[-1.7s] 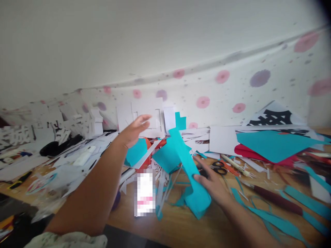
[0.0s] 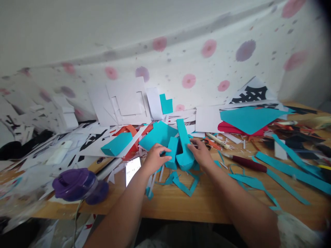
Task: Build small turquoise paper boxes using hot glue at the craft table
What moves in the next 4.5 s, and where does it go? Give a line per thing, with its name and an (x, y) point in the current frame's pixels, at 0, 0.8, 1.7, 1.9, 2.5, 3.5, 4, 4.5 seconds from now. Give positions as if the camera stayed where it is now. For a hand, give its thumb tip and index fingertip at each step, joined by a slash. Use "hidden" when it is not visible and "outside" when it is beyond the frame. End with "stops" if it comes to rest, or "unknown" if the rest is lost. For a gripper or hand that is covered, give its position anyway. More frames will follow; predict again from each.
tapered turquoise paper box: (117, 145) (117, 145) (127, 140) (154, 146) (209, 146) (206, 139) (123, 133) (113, 144)
left hand: (170, 156)/(170, 152) (128, 189)/(132, 193) (127, 148)/(116, 140) (149, 160)/(139, 147) (180, 164)/(182, 164) (171, 160)/(169, 151) (126, 148)/(116, 140) (117, 151)/(103, 142)
right hand: (188, 144)/(188, 141) (196, 138)/(197, 136) (185, 153)/(185, 153) (189, 158)/(185, 143) (205, 154)/(207, 132) (201, 128)/(200, 123) (180, 138)/(180, 132) (184, 143)/(188, 132)

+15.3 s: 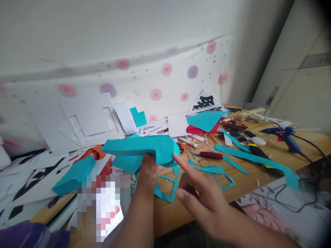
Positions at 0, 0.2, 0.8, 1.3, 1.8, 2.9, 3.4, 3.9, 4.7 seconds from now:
large J-shaped turquoise paper box: (145, 148) (145, 148) (145, 147) (144, 145) (142, 146) (149, 187) (116, 154) (100, 152) (92, 158)
left hand: (148, 148)/(155, 148) (148, 149)/(154, 148) (151, 148)/(152, 145) (151, 149)/(153, 141) (148, 149)/(152, 143) (150, 195)/(146, 175) (105, 151)/(112, 148) (95, 154)/(100, 151) (91, 164)/(100, 158)
right hand: (177, 191)/(172, 156) (178, 189)/(173, 157) (178, 188)/(173, 184) (183, 174)/(182, 160) (189, 177)/(191, 165) (236, 227)/(240, 231) unknown

